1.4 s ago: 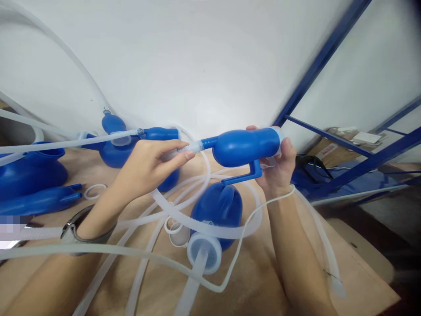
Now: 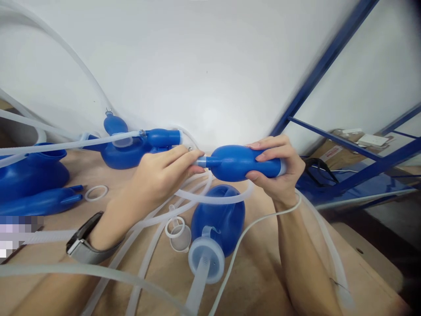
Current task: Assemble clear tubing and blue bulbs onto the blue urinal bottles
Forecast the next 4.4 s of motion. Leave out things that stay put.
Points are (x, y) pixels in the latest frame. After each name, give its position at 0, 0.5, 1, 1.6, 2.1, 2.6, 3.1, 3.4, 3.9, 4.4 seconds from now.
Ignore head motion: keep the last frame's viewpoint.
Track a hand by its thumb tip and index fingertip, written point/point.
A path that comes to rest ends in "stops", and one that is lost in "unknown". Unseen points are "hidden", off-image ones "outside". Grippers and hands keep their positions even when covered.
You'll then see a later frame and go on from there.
blue bulb with hook handle: (242, 163) (241, 166) (262, 161) (251, 162) (248, 161) (245, 163) (248, 165) (249, 168) (248, 169) (253, 176)
clear corrugated tube: (207, 199) (214, 201) (221, 199) (219, 195) (219, 192) (218, 190) (208, 190) (209, 191) (214, 192) (207, 197)
left hand: (200, 167)/(202, 153) (209, 171)/(207, 156) (207, 167)/(211, 156) (215, 166)/(213, 167) (209, 161)/(208, 155) (206, 160)/(205, 173) (212, 166)/(202, 181) (212, 173)/(198, 187) (210, 172)/(204, 182) (214, 180)/(203, 190)
right hand: (242, 173)/(254, 161) (239, 174)/(249, 166) (267, 167)/(278, 152) (251, 168)/(262, 156) (249, 165)/(260, 153) (245, 166)/(256, 155) (249, 170)/(260, 156) (250, 176)/(259, 159) (245, 177)/(260, 167) (245, 185)/(265, 179)

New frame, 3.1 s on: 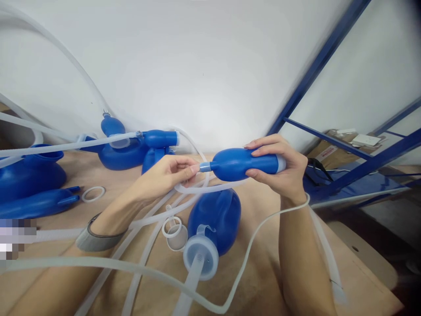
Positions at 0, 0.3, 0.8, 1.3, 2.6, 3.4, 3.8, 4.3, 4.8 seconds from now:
blue bulb with hook handle: (241, 164) (242, 167) (240, 169) (245, 175) (245, 152) (235, 156) (235, 156) (234, 159) (236, 161)
clear corrugated tube: (204, 190) (204, 191) (210, 191) (206, 196) (217, 190) (219, 190) (219, 189) (222, 188) (224, 188)
left hand: (206, 166)/(197, 181) (206, 172)/(193, 187) (204, 172)/(199, 182) (209, 179)/(198, 189) (196, 146)/(202, 150) (197, 154)/(202, 169) (204, 156)/(199, 173) (211, 165)/(197, 182) (218, 175)/(200, 187)
right hand: (242, 169)/(252, 155) (243, 175)/(251, 158) (238, 176)/(252, 166) (238, 184)/(256, 177) (251, 150)/(260, 147) (235, 156)/(247, 151) (236, 157)/(246, 150) (230, 168)/(250, 135) (233, 176)/(253, 133)

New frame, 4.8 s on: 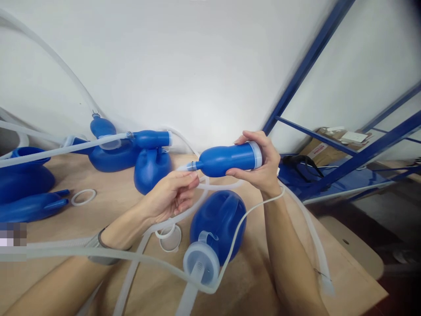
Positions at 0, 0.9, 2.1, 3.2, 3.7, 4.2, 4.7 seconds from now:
blue bulb with hook handle: (225, 160) (219, 158) (221, 156) (255, 140) (328, 143) (255, 204) (244, 202)
clear corrugated tube: (214, 187) (213, 188) (212, 190) (216, 183) (247, 198) (171, 183) (162, 171)
blue urinal bottle: (218, 226) (218, 226) (218, 226) (218, 226) (218, 213) (218, 203) (212, 184)
left hand: (207, 174)/(190, 186) (196, 164)/(197, 180) (197, 163)/(197, 183) unknown
right hand: (223, 175)/(240, 132) (220, 159)/(229, 142) (224, 172)/(244, 117) (257, 146)/(277, 115) (378, 141)/(372, 104) (260, 195)/(233, 148) (236, 209)/(224, 175)

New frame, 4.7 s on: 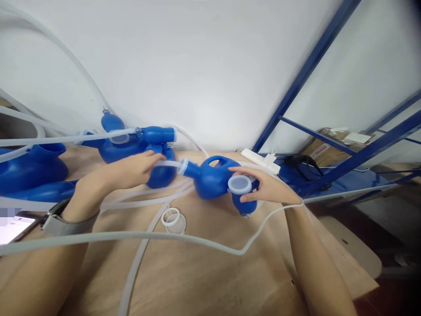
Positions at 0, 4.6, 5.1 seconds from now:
blue bulb with hook handle: (243, 195) (224, 135) (211, 142)
clear corrugated tube: (168, 164) (268, 233) (268, 233)
blue urinal bottle: (214, 178) (216, 157) (216, 157)
clear corrugated tube: (30, 205) (96, 167) (6, 234)
left hand: (155, 167)/(165, 166) (102, 168)/(110, 154) unknown
right hand: (236, 200)/(226, 170) (228, 130)/(228, 136) (215, 137)/(221, 136)

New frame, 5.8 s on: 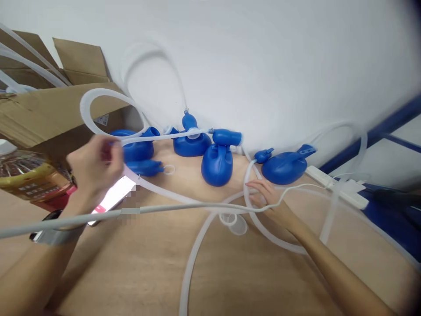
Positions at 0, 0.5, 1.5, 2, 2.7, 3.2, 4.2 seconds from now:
blue bulb with hook handle: (145, 168) (148, 168) (256, 209) (251, 201) (227, 183) (231, 184) (234, 190)
white plastic ring: (228, 218) (228, 218) (224, 216) (214, 192) (207, 174) (207, 176) (212, 185)
left hand: (118, 144)/(120, 144) (143, 172)/(142, 159) (232, 232)/(245, 205) (224, 189)/(228, 183) (211, 157)/(224, 160) (210, 163)/(223, 161) (238, 199)/(228, 171)
right hand: (250, 195)/(244, 186) (251, 210)/(255, 212) (263, 214)/(256, 200) (262, 204)/(252, 189) (227, 193)/(231, 174) (230, 194)/(235, 174) (234, 198)/(235, 178)

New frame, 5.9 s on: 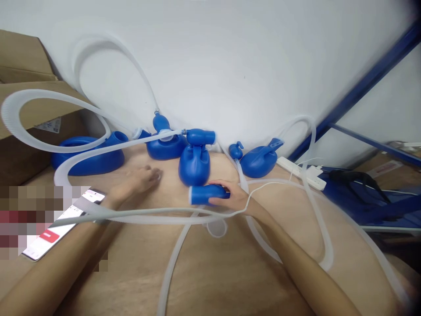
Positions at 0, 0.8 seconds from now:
blue bulb with hook handle: (209, 195) (231, 217)
white plastic ring: (191, 195) (215, 221)
left hand: (159, 173)/(160, 171) (130, 140)/(127, 131)
right hand: (207, 199)/(206, 183) (241, 230)/(227, 208)

